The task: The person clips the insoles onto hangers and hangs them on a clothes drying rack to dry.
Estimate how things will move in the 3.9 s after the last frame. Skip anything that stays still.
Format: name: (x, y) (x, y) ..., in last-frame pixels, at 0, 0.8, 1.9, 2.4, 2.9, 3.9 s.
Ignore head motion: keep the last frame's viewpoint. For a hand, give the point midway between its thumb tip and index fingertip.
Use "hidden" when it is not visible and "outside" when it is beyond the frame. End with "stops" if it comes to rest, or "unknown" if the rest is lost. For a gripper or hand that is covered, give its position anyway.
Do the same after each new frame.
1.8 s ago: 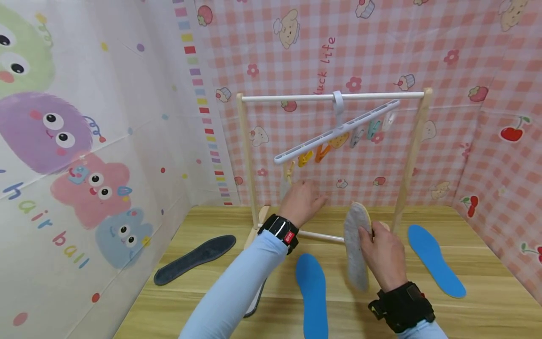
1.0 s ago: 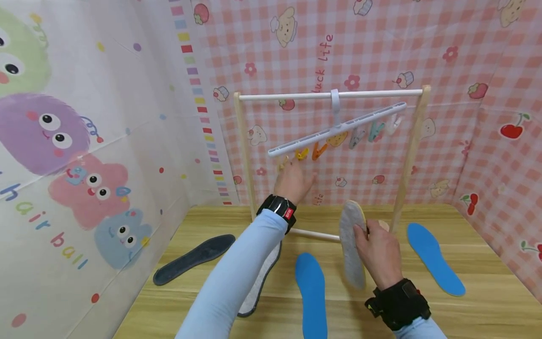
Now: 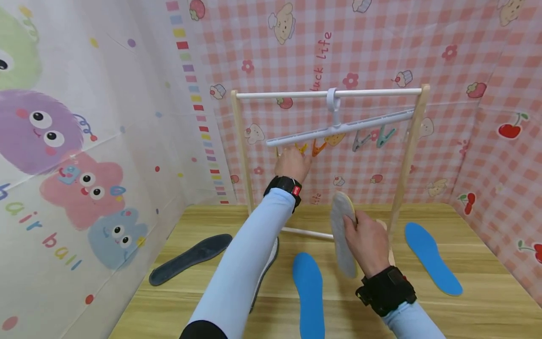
gray felt insole with yellow backing: (342, 235) (341, 232) (340, 234) (335, 228) (332, 225) (323, 209)
right hand: (343, 216) (340, 214) (340, 215) (334, 209) (330, 207) (322, 197)

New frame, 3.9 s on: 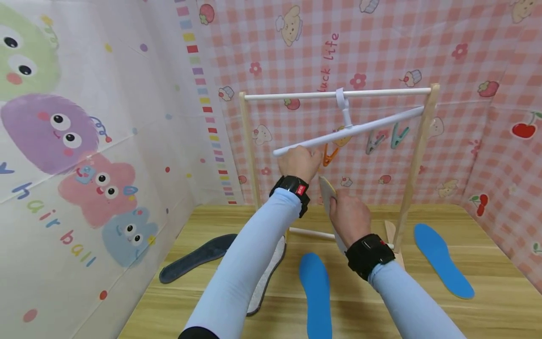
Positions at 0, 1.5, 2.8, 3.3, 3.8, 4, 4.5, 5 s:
gray felt insole with yellow backing: (330, 209) (324, 204) (310, 200) (304, 190) stops
left hand: (309, 159) (312, 161) (303, 173) (297, 191) (295, 203) (291, 210) (286, 225) (283, 240)
right hand: (329, 197) (322, 189) (324, 202) (330, 208) (337, 216) (341, 219) (348, 227) (354, 242)

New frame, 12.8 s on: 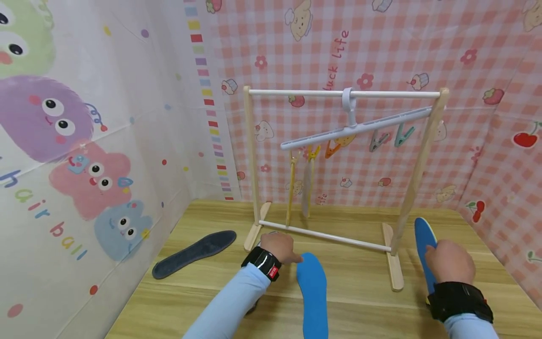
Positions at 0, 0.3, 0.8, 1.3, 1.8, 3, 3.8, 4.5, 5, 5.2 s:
blue insole: (427, 263) (420, 262) (410, 261) (394, 255) (379, 252) (364, 243) (355, 234) (347, 223) stops
left hand: (292, 254) (294, 253) (295, 253) (295, 251) (298, 242) (308, 206) (316, 182) (329, 154) stops
right hand: (424, 248) (417, 250) (406, 248) (393, 244) (378, 242) (363, 233) (353, 225) (346, 214) stops

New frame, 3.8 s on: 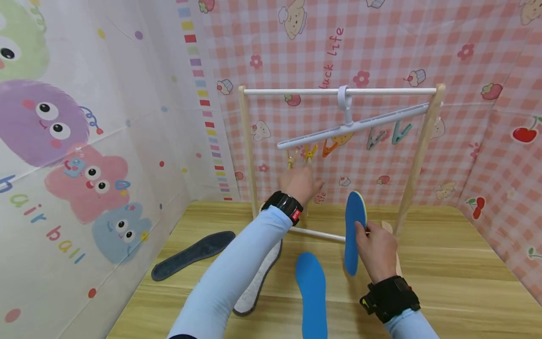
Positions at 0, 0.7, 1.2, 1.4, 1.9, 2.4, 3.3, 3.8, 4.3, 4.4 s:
blue insole: (353, 233) (345, 221) (346, 219) (346, 218) (344, 213) (343, 209) (343, 204) (342, 201) stops
left hand: (313, 181) (326, 153) (329, 153) (329, 155) (331, 151) stops
right hand: (351, 224) (343, 213) (344, 212) (343, 212) (342, 208) (340, 205) (339, 200) (338, 195) stops

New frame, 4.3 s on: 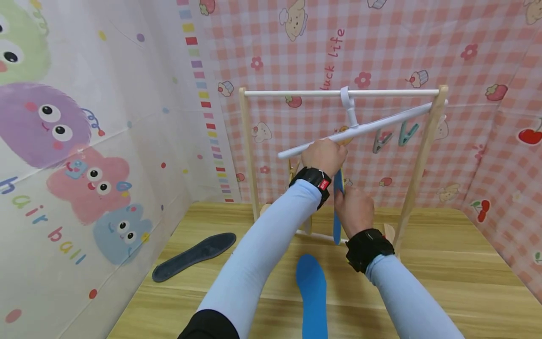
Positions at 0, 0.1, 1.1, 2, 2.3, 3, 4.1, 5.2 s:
blue insole: (338, 202) (338, 202) (337, 202) (323, 185) stops
left hand: (334, 154) (334, 154) (331, 177) (306, 212) (298, 220) (290, 230) (263, 241) (208, 239)
right hand: (337, 195) (336, 195) (337, 200) (339, 223) (343, 233) (350, 253) (352, 271) (357, 282)

